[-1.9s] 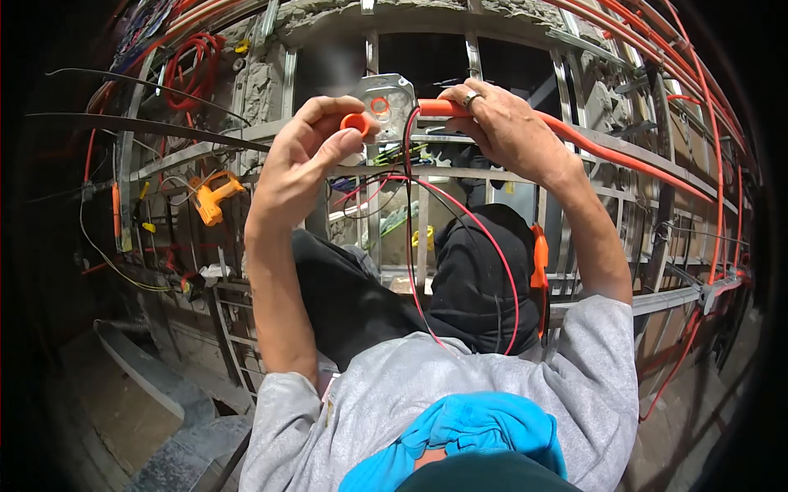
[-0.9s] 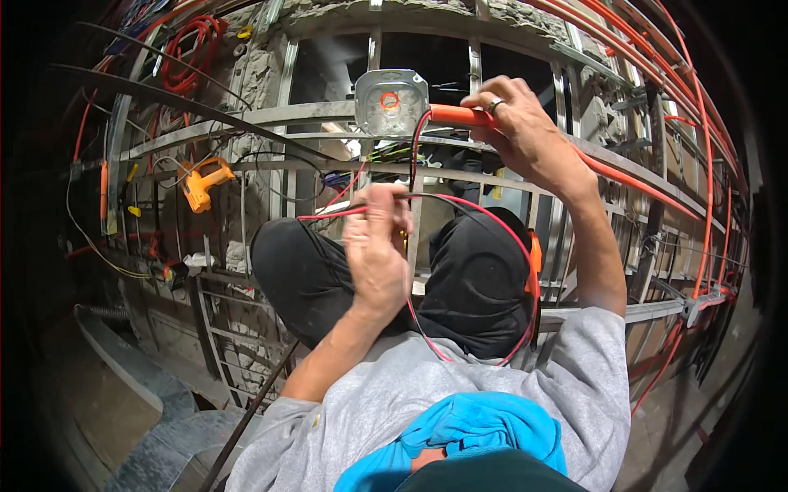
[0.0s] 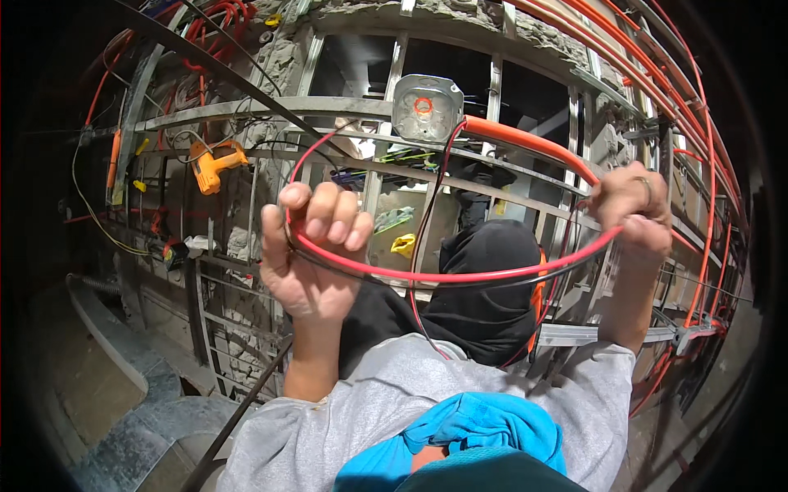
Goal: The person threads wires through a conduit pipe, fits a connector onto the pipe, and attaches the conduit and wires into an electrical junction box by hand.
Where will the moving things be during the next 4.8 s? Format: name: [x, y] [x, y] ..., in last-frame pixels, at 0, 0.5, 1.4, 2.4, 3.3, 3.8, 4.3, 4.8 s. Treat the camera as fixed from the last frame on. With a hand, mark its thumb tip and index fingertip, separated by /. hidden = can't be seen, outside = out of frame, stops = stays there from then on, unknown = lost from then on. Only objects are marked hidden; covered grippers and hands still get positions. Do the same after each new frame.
orange conduit connector: hidden hidden [580, 141] [542, 99] [518, 144] [602, 172] [664, 201] [550, 163]
red and black wires: [456, 277] [460, 295] [633, 83] [555, 109] [391, 134] [522, 90] [480, 116] [472, 248]
left hand: [253, 210]/[285, 201] [360, 298]/[401, 316] [589, 166]/[593, 127] [537, 110]/[554, 87] [143, 210]/[141, 206] [194, 161]/[202, 152] [169, 202]/[172, 201] [130, 240]/[108, 209]
right hand: [624, 236]/[603, 228] [606, 183]/[574, 172] [686, 148]/[681, 115] [570, 114]/[562, 91] [538, 141]/[507, 152] [591, 122]/[571, 121] [689, 184]/[656, 183] [261, 180]/[309, 159]

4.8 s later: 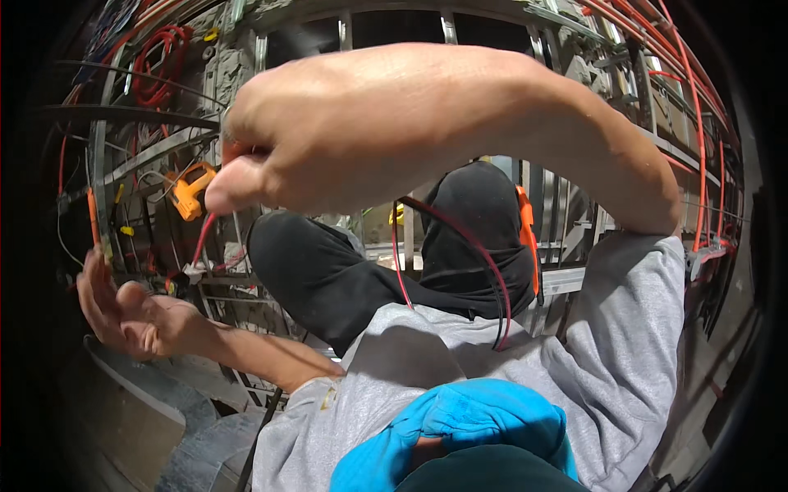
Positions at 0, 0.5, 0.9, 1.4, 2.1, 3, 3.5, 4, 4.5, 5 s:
orange conduit pipe: [677, 164] [677, 164] [677, 164] [677, 164] [594, 129] [572, 135] [563, 150] [560, 146] [561, 146] [569, 147]
orange conduit connector: [516, 118] [257, 152] [318, 202] [378, 82] [401, 82] [421, 108] [421, 136] [420, 134] [424, 137] [430, 144]
red and black wires: [449, 221] [193, 153] [200, 180] [239, 98] [240, 165] [253, 179] [261, 192] [262, 191] [269, 196] [275, 210]
left hand: [117, 287]/[93, 262] [104, 235]/[124, 227] [148, 274]/[158, 266] [158, 272]/[159, 291] [389, 109]/[377, 91] [413, 117]/[410, 95] [413, 143]/[409, 124] [412, 147]/[409, 127] [418, 149]/[412, 131] [421, 149]/[408, 139]
right hand: [212, 203]/[263, 163] [250, 168]/[316, 207] [326, 238]/[352, 239] [380, 104]/[364, 78] [407, 98]/[396, 78] [433, 130]/[436, 94] [436, 147]/[432, 118] [427, 150]/[428, 123] [434, 154]/[439, 126] [458, 152]/[470, 140]

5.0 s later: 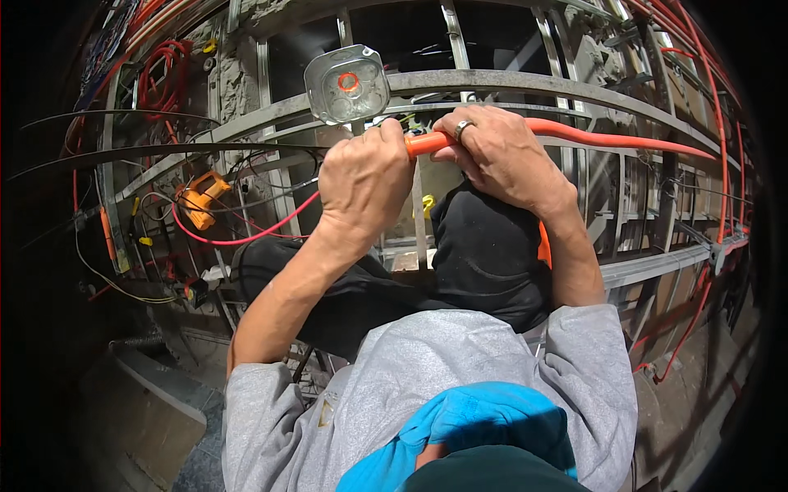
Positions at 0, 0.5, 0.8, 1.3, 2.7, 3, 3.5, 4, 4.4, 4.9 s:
orange conduit pipe: [560, 130] [558, 131] [558, 109] [550, 94] [570, 116] [582, 126] [567, 116] [545, 110] [577, 103] [620, 134]
orange conduit connector: [411, 146] [423, 150] [394, 117] [388, 91] [396, 132] [409, 131] [408, 128] [398, 118] [398, 108] [405, 116]
red and black wires: [265, 232] [255, 234] [234, 239] [247, 218] stops
left hand: [403, 152]/[386, 144] [420, 170]/[400, 161] [409, 145]/[388, 104] [398, 105]/[379, 95] [391, 100]/[385, 88] [391, 100]/[388, 91] [388, 104]/[384, 92] [399, 154]/[381, 98] [379, 125]/[383, 94] [385, 122]/[382, 94]
right hand: [438, 152]/[451, 136] [445, 159]/[451, 138] [447, 126]/[445, 105] [446, 98]/[446, 81] [410, 148]/[439, 125] [420, 149]/[449, 126] [429, 147]/[448, 125] [434, 136]/[458, 113] [422, 128]/[438, 107] [416, 132]/[441, 112]

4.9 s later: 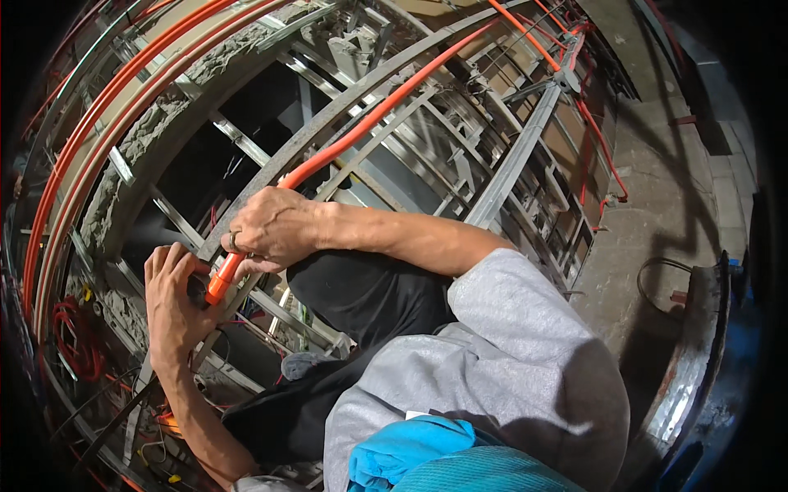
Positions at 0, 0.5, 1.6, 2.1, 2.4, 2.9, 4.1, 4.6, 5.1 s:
orange conduit pipe: [345, 143] [333, 148] [324, 155] [361, 138] [309, 170] stops
orange conduit connector: [218, 287] [219, 287] [238, 260] [251, 262] [242, 269] [227, 280] stops
red and black wires: [206, 422] [206, 422] [206, 422] [190, 421] [198, 441] [153, 462] [199, 373] [207, 338] [144, 434]
left hand: [220, 290]/[200, 274] [219, 292]/[201, 275] [229, 280]/[210, 269] [210, 322]/[196, 310] [239, 325]/[221, 311] [236, 478]/[221, 448] [202, 443]/[195, 429] [179, 424]/[175, 412] outside
right hand: [246, 273]/[247, 244] [246, 273]/[246, 243] [256, 257]/[254, 229] [275, 260]/[269, 236] [193, 410]/[187, 380] [178, 482]/[193, 461] [145, 429]/[145, 418] [140, 429]/[150, 418] [155, 491]/[159, 472]

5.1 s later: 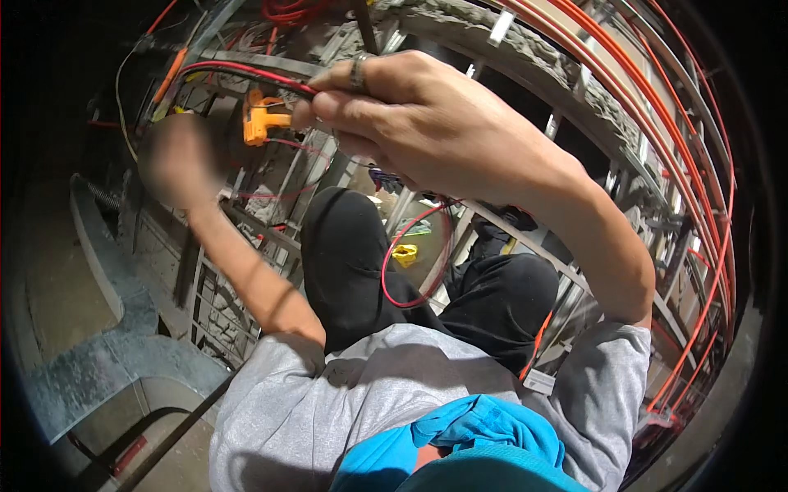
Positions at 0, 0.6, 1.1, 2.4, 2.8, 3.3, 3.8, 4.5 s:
red and black wires: [289, 84] [638, 218] [533, 309] [668, 229] [682, 199] [649, 223] [662, 245] [621, 224]
left hand: [181, 123]/[189, 117] [570, 214]/[585, 194] [628, 361]/[622, 345] [603, 314]/[606, 298] [522, 246]/[513, 233] [555, 166]/[571, 168] [603, 177]/[603, 182] [574, 170]/[578, 169]
right hand: [308, 108]/[314, 115] [571, 153]/[518, 198] [548, 268]/[519, 242] [604, 97]/[578, 94] [703, 219]/[682, 201] [687, 289]/[670, 275] [667, 305]/[657, 289] [628, 279]/[620, 267]

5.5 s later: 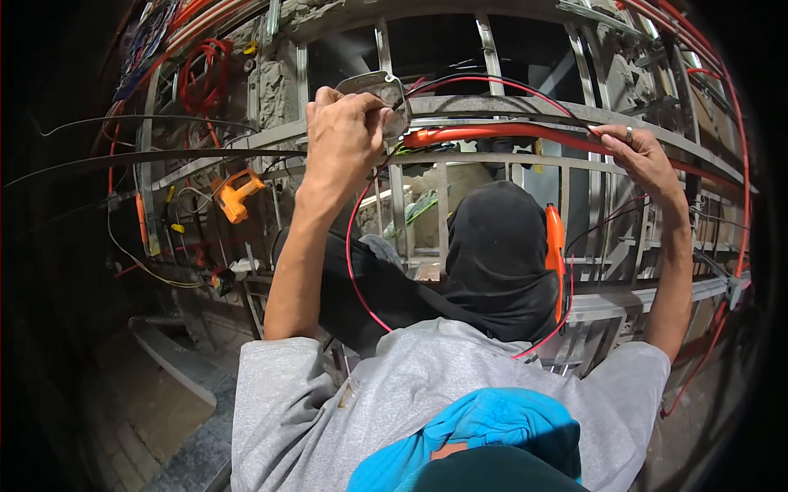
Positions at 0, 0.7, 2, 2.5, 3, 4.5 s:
red and black wires: [517, 85] [341, 116] [341, 95] [302, 111] [226, 151] [284, 126]
orange locknut ring: [376, 105] [376, 105] [376, 105] [365, 114] [353, 124] [174, 256]
left hand: [393, 119]/[385, 109] [211, 209]/[215, 206] unknown
right hand: [605, 137]/[592, 135] [439, 104]/[456, 91] [469, 115]/[475, 107] [381, 117]/[381, 113] [371, 127]/[376, 113] [377, 108]/[348, 85]

